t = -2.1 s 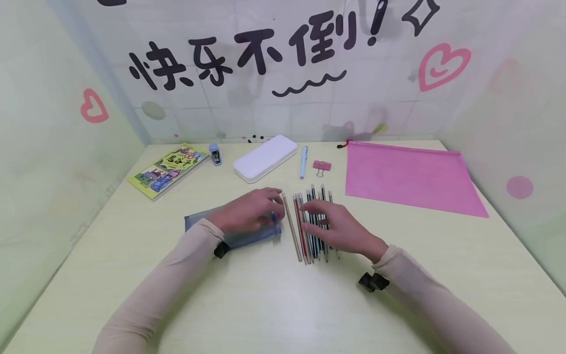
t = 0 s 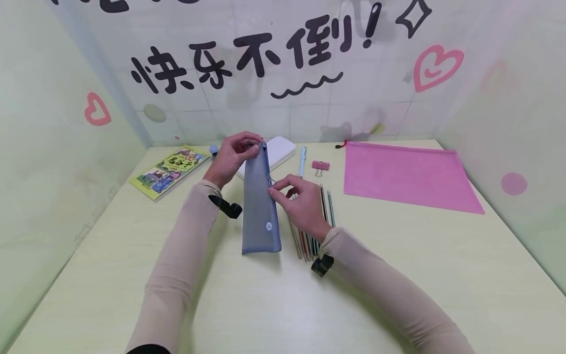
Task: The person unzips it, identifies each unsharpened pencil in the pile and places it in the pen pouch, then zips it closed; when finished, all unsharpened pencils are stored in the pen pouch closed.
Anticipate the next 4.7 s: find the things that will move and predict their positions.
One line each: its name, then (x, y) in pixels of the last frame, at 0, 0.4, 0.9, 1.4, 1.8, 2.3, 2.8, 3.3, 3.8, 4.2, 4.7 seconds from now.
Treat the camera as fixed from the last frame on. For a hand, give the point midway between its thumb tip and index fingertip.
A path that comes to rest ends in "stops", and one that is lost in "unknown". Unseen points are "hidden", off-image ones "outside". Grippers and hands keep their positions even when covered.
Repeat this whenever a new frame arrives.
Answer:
blue-gray mesh pen pouch: (260, 202) (253, 193) (248, 190) (252, 193) (257, 196) (270, 196) (268, 194) (244, 207) (249, 214) stops
unsharpened tan pencil: (294, 234) (294, 234) (294, 234) (294, 234) (294, 234) (294, 234) (294, 234) (294, 234) (294, 234) (299, 224) (296, 224)
left hand: (262, 143) (246, 137) (233, 133) (238, 135) (253, 147) (263, 168) (260, 175) (244, 189) (255, 196) stops
right hand: (271, 189) (269, 206) (274, 225) (277, 226) (276, 223) (276, 223) (272, 229) (298, 206) (293, 217) (289, 224) (287, 222)

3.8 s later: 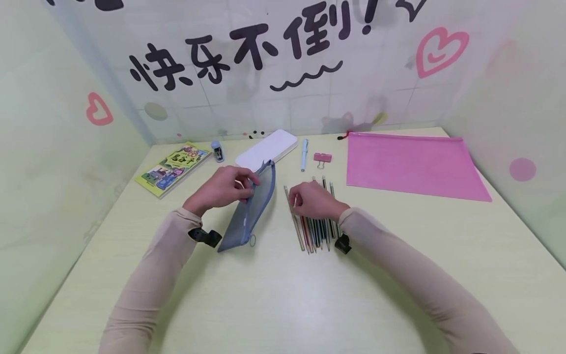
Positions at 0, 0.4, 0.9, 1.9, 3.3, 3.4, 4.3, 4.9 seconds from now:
unsharpened tan pencil: (294, 219) (293, 219) (291, 219) (274, 187) hidden hidden hidden hidden
sharpened red striped pencil: (304, 228) (304, 228) (304, 228) (304, 228) (304, 228) (304, 228) (294, 221) (293, 225)
right hand: (294, 211) (290, 218) (288, 215) (274, 180) (298, 198) (303, 202) (299, 219) (295, 221)

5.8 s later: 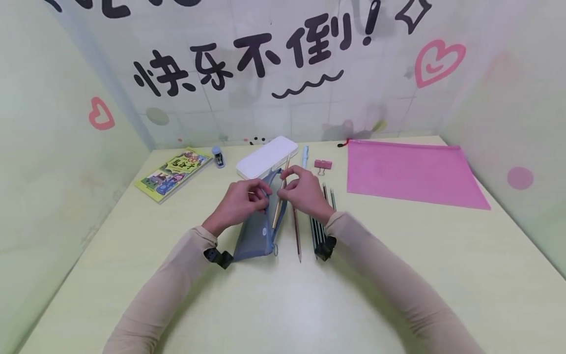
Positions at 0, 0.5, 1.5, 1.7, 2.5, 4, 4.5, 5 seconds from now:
sharpened teal striped pencil: (313, 232) (313, 232) (313, 232) (313, 224) (300, 224) stops
unsharpened dark striped pencil: (319, 227) (319, 227) (319, 227) (319, 227) (309, 221) (284, 193) (275, 200) hidden
right hand: (280, 186) (275, 202) (313, 213) (314, 216) (306, 223) (282, 190) (276, 205) (312, 210)

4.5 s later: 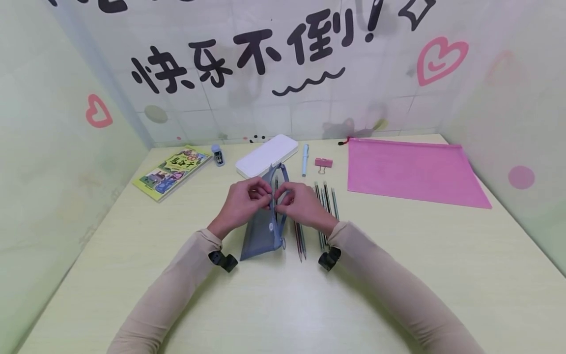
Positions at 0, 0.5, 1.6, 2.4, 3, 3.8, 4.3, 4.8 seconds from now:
unsharpened dark striped pencil: (326, 227) (326, 227) (317, 215) (304, 204) (286, 193) (282, 196) hidden hidden
right hand: (276, 205) (313, 210) (316, 219) (303, 206) (285, 194) (280, 212) (308, 200) (330, 215)

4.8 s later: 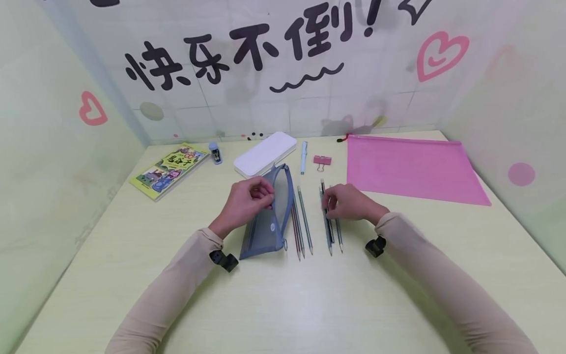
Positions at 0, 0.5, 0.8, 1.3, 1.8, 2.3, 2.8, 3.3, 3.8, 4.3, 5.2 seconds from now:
blue-gray mesh pen pouch: (270, 215) (269, 216) (269, 216) (270, 216) (268, 218) (269, 217) (268, 215) (265, 215) (273, 208) (271, 209) (249, 242)
sharpened teal striped pencil: (326, 222) (314, 227) stops
unsharpened black pencil: (329, 220) (325, 211) (324, 217) (302, 199) (288, 195) (282, 198) hidden hidden hidden hidden hidden
left hand: (274, 196) (273, 196) (275, 197) (276, 197) (277, 197) (276, 195) (273, 194) (270, 194) (273, 243) (271, 253) (234, 300)
right hand: (329, 213) (322, 213) (320, 214) (298, 198) (284, 192) (279, 204) (280, 236) (281, 245) (279, 237) (273, 239) (290, 191)

